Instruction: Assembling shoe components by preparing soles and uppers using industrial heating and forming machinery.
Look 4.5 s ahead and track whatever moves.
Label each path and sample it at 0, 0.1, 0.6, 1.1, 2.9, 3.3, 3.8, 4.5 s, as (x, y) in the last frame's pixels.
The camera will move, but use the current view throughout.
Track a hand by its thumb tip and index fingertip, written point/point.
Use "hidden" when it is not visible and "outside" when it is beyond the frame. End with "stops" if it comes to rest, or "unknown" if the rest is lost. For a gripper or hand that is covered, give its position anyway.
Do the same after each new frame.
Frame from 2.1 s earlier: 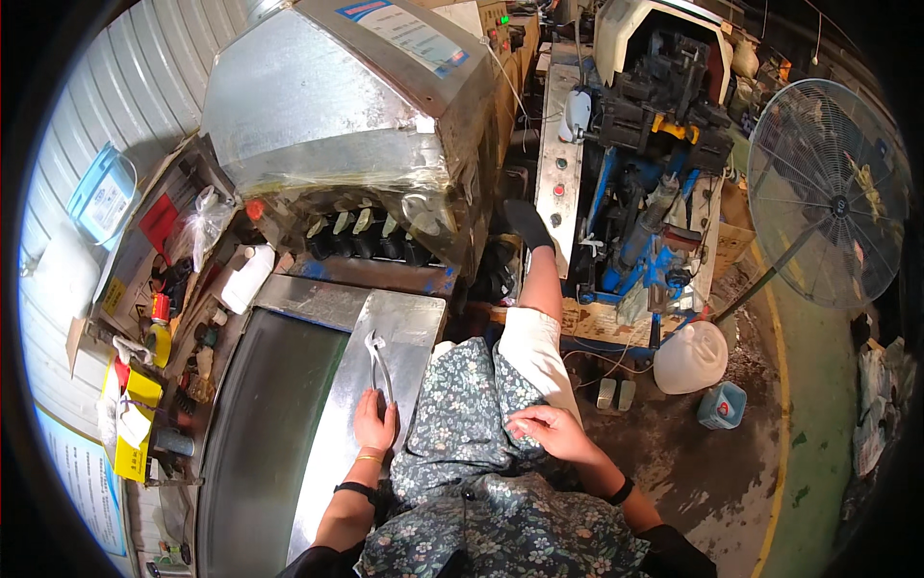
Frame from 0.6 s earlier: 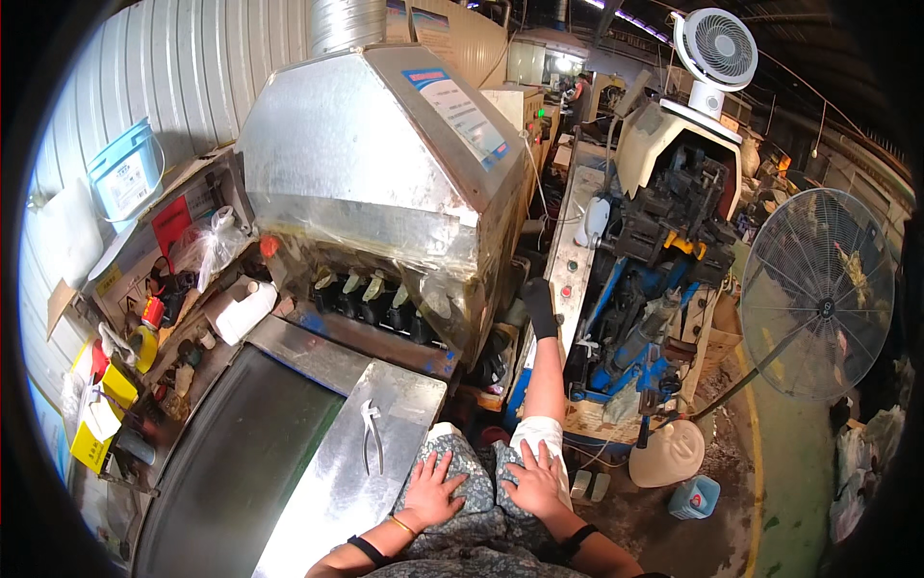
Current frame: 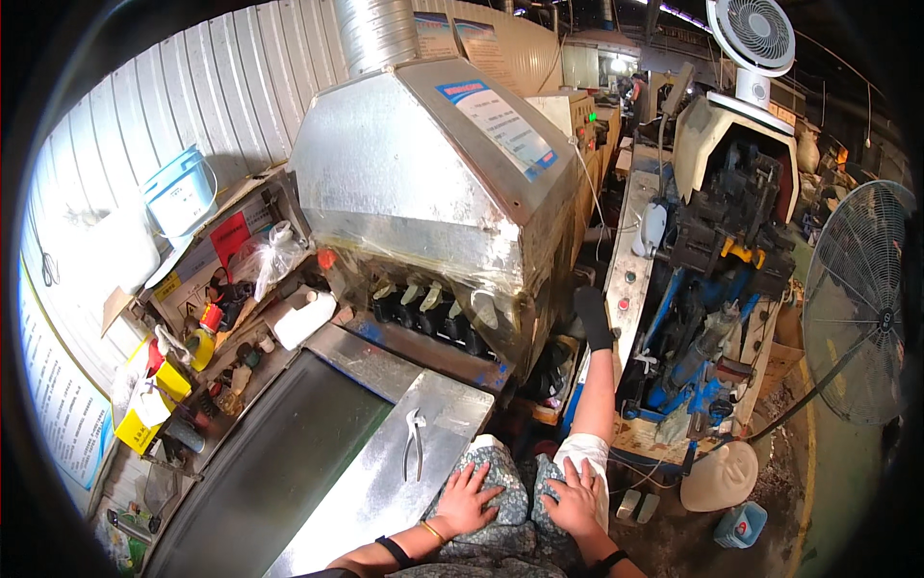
left hand: (497, 510)/(502, 488) (497, 510)/(501, 488) (498, 510)/(503, 489) (403, 513)/(399, 491) (512, 535)/(527, 511) stops
right hand: (544, 502)/(549, 487) (545, 500)/(550, 485) (550, 498)/(554, 484) (554, 498)/(558, 484) (510, 533)/(504, 532) stops

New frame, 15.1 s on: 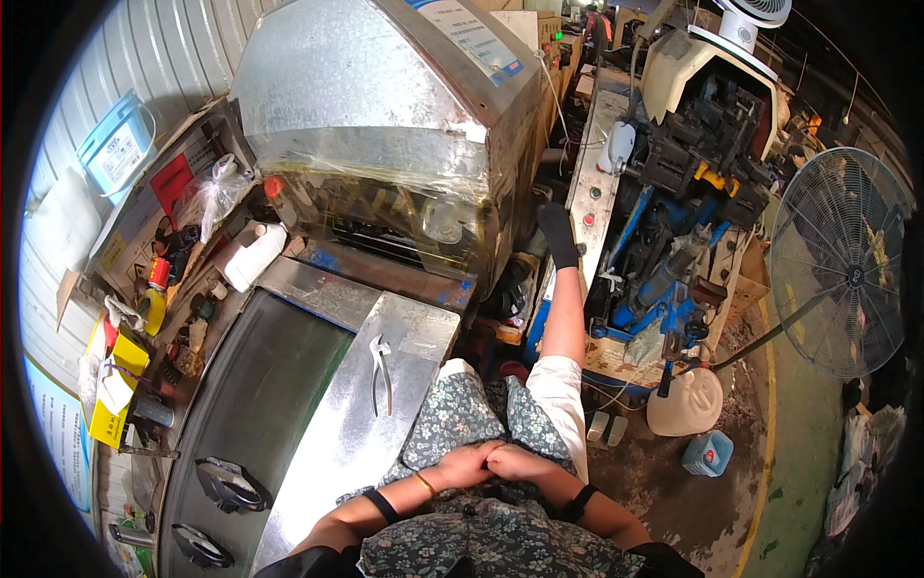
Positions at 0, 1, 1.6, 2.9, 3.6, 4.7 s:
black shoe on last with white insole: (232, 484) (232, 484) (232, 484) (255, 451) (445, 468) (466, 446)
left hand: (494, 474)/(503, 441) (494, 474)/(503, 441) (495, 474)/(502, 441) (315, 456)/(308, 436) (463, 366)/(471, 366) (478, 404)/(469, 377)
right hand: (491, 466)/(489, 468) (489, 465)/(488, 466) (490, 466)/(490, 467) (452, 399)/(445, 376) (486, 402)/(478, 381) (500, 420)/(494, 421)

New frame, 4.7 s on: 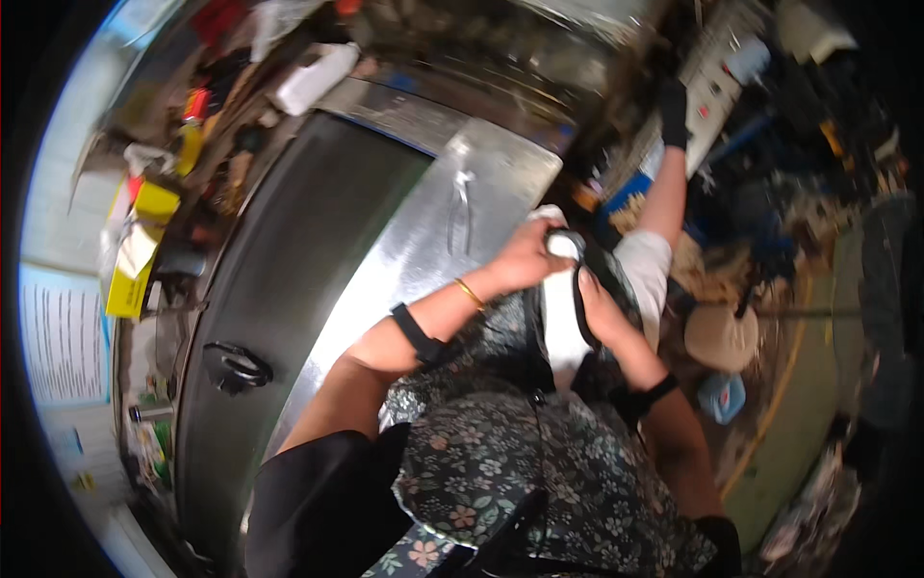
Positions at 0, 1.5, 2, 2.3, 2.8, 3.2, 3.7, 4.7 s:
black shoe on last with white insole: (563, 311) (549, 312) (558, 314) (555, 318) (497, 327) (497, 120) (526, 102) (526, 102)
black shoe on last with white insole: (237, 367) (237, 367) (237, 367) (237, 367) (237, 367) (237, 367) (237, 367) (283, 278)
left hand: (568, 262)/(562, 230) (561, 231)/(566, 229) (568, 250)/(576, 235) (571, 254)/(577, 240) (515, 234)/(514, 251) (486, 101)/(490, 79) (486, 129)/(474, 101) (285, 333)/(296, 319)
right hand: (587, 286)/(575, 285) (595, 261)/(585, 244) (582, 237)/(559, 233) (583, 251)/(567, 235) (544, 319)/(530, 281) (620, 289)/(621, 273) (619, 286)/(618, 277) (577, 265)/(573, 243)

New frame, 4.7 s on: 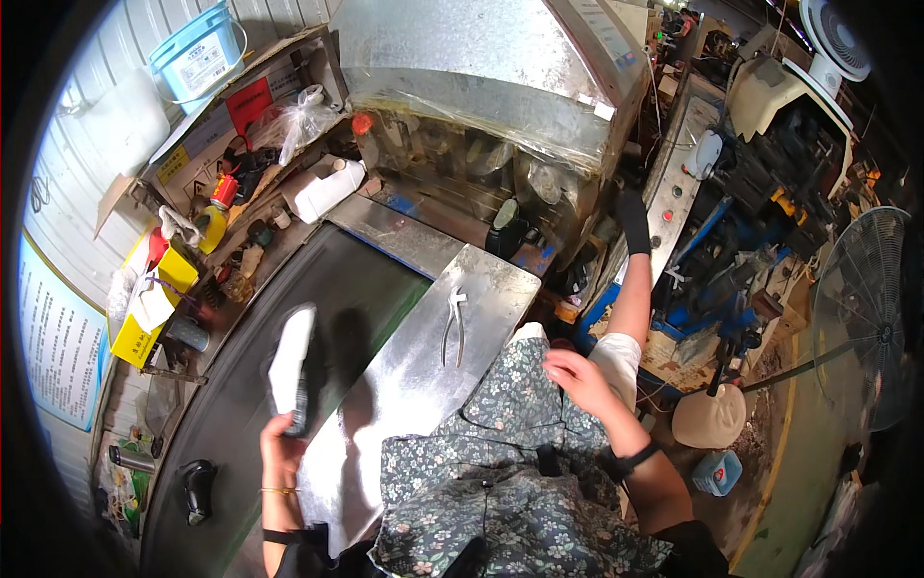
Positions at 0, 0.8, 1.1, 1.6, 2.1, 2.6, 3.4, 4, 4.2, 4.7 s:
black shoe on last with white insole: (293, 368) (530, 412) (532, 403) (527, 408) (530, 407) (498, 402) (514, 405) (519, 408) (517, 406) (437, 353)
left hand: (291, 416)/(301, 406) (523, 332)/(539, 345) (542, 380)/(533, 339) (530, 376)/(524, 347) (536, 368)/(527, 340) (497, 360)/(484, 359) (515, 327)/(531, 334) (534, 356)/(537, 339) (507, 336)/(524, 339) (432, 308)/(436, 304)
right hand: (552, 369)/(548, 351) (529, 382)/(532, 356) (541, 388)/(552, 361) (552, 388)/(526, 397) (542, 411)/(545, 398) (503, 399)/(535, 378) (540, 388)/(546, 370) (541, 350)/(529, 339) (525, 373)/(530, 336) (583, 377)/(582, 361)

